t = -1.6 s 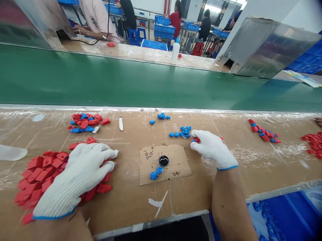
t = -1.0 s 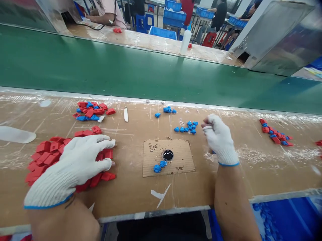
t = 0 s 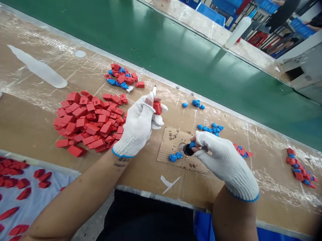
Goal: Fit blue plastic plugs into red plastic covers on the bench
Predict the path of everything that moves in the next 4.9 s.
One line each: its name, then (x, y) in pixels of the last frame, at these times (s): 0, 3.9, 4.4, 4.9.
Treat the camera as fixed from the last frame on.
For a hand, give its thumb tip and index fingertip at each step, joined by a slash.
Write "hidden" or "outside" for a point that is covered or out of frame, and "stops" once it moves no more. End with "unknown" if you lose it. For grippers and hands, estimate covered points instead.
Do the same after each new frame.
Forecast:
blue plastic plug: (192, 145) hidden (235, 139) (225, 140)
left hand: (155, 95)/(159, 100) (172, 113)/(165, 109) (169, 111)/(164, 106) (163, 109)/(157, 105)

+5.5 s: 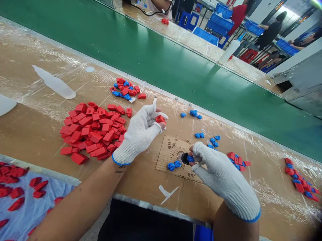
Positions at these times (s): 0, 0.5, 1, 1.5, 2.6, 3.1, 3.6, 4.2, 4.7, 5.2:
red plastic cover: (160, 120) (163, 123) (183, 143) (183, 147) (187, 164) hidden hidden hidden hidden hidden
blue plastic plug: (191, 159) (196, 155) (206, 150) (209, 153) (199, 169) hidden hidden hidden hidden hidden
bunch of assembled red and blue pieces: (237, 161) (237, 161) (237, 161) (237, 161) (237, 161) (237, 161) (237, 161) (234, 160) (290, 173) hidden
left hand: (166, 124)/(159, 113) (168, 127)/(163, 119) (188, 149)/(175, 139) (190, 155)/(182, 140) (194, 166)/(182, 169) (147, 117)/(140, 108) (136, 119)/(132, 112) (138, 120)/(135, 114) unknown
right hand: (198, 163)/(197, 163) (200, 157)/(207, 155) (203, 153)/(218, 158) (203, 157)/(222, 160) (192, 168)/(200, 178) (250, 152)/(241, 162) (248, 155)/(248, 150) (226, 160)/(227, 157) (282, 172)/(279, 170) (221, 161)/(219, 160)

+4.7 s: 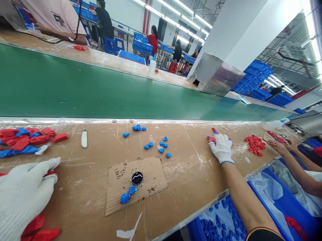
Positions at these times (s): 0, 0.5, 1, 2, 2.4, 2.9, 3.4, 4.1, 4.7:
red plastic cover: hidden hidden (104, 160) (100, 154) (106, 153) (119, 172) (123, 176) (158, 164) (187, 155)
blue plastic plug: hidden hidden (166, 156) (152, 169) (147, 169) (146, 162) (131, 173) hidden hidden
right hand: (210, 141)/(209, 140) (174, 158)/(173, 158) (155, 162)/(152, 162) (147, 171)/(145, 179) (143, 173)/(141, 176) (135, 170)/(140, 176) (124, 180)/(125, 195) (180, 142)/(181, 146) (169, 148)/(168, 148)

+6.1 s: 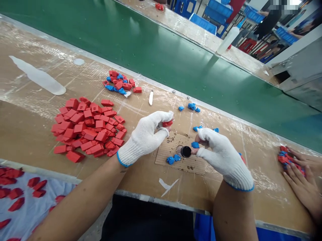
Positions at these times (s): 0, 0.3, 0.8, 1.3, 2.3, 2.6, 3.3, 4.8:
red plastic cover: (168, 123) (175, 128) (194, 143) (192, 144) (290, 163) hidden hidden hidden
blue plastic plug: (195, 145) (218, 139) (215, 147) (211, 145) (298, 164) hidden hidden hidden
blue plastic plug: hidden hidden hidden hidden hidden hidden (238, 134) (210, 143)
left hand: (169, 128)/(173, 119) (177, 134)/(169, 123) (194, 151)/(175, 137) (184, 144)/(176, 143) (177, 119)/(170, 115) (141, 121)/(139, 114) (127, 102)/(127, 97) (190, 149)/(185, 138)
right hand: (194, 148)/(202, 148) (208, 143)/(218, 139) (195, 148)/(200, 145) (195, 144)/(197, 145) (305, 159)/(286, 163) (233, 156)/(236, 159) (231, 138)/(226, 135) (206, 146)/(213, 150)

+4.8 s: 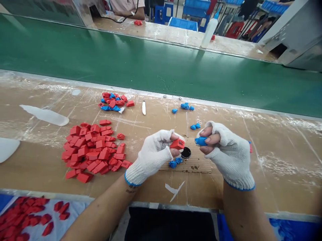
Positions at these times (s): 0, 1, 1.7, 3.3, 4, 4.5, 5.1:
red plastic cover: (177, 144) (178, 151) (174, 150) hidden hidden (250, 138) (250, 138)
blue plastic plug: (201, 141) (190, 149) (183, 149) hidden hidden (256, 140) (256, 140)
blue plastic plug: hidden hidden hidden hidden hidden (199, 152) (185, 147)
left hand: (183, 151)/(177, 141) (186, 157)/(182, 148) (177, 151)/(165, 154) (117, 140)/(124, 137) (166, 113)/(161, 118) (164, 118)/(162, 116) (166, 120)/(166, 116)
right hand: (198, 144)/(203, 147) (191, 152)/(193, 156) (182, 152)/(186, 156) unknown

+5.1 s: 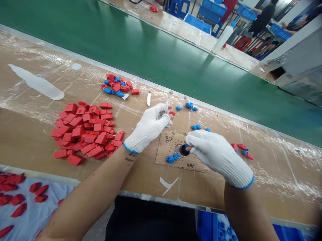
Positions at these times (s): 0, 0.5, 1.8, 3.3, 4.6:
red plastic cover: (172, 114) (188, 132) (195, 140) (259, 149) (243, 154)
blue plastic plug: (187, 145) (213, 139) (210, 143) (276, 152) hidden
left hand: (173, 115)/(173, 111) (190, 138)/(192, 132) (197, 140)/(191, 145) (211, 135)/(200, 150) (111, 148)/(119, 142)
right hand: (193, 144)/(195, 150) (214, 139)/(212, 133) (211, 145)/(208, 150) (311, 163)/(252, 147) (237, 151)/(236, 150)

